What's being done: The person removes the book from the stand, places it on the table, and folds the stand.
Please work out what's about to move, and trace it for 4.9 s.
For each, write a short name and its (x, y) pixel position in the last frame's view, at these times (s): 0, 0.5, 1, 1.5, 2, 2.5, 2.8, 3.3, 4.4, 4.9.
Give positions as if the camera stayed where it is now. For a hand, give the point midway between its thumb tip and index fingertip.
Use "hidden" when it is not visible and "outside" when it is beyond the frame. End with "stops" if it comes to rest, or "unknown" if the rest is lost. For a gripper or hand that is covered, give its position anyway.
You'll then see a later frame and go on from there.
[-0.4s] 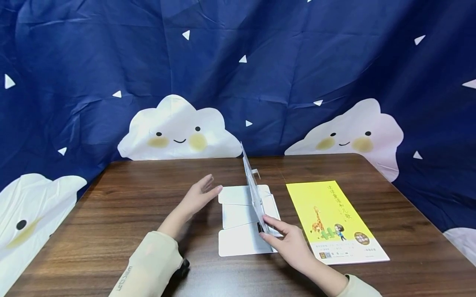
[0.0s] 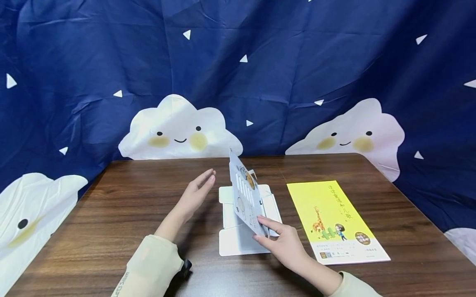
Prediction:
white folding book stand with space cartoons: (247, 208) (242, 210) (239, 213) stops
left hand: (219, 173) (216, 178) (210, 189) (205, 197) (204, 200) (201, 199) (200, 198) (204, 192) (258, 241) (257, 241)
right hand: (260, 227) (251, 232) (247, 236) (244, 241) (241, 242) (241, 241) (242, 239) (250, 201) (240, 178) (241, 178)

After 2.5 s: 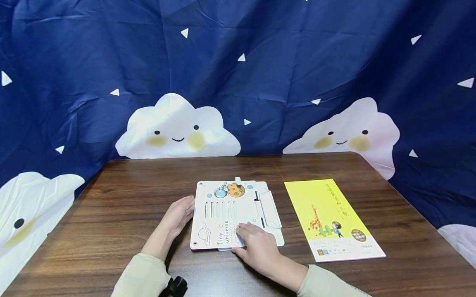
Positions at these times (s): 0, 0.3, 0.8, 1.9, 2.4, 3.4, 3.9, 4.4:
left hand: (199, 198) (198, 197) (202, 191) (256, 239) (255, 239) (244, 228) (211, 206) unknown
right hand: (239, 239) (240, 237) (248, 199) (238, 177) (239, 177) (248, 179) (268, 211) unknown

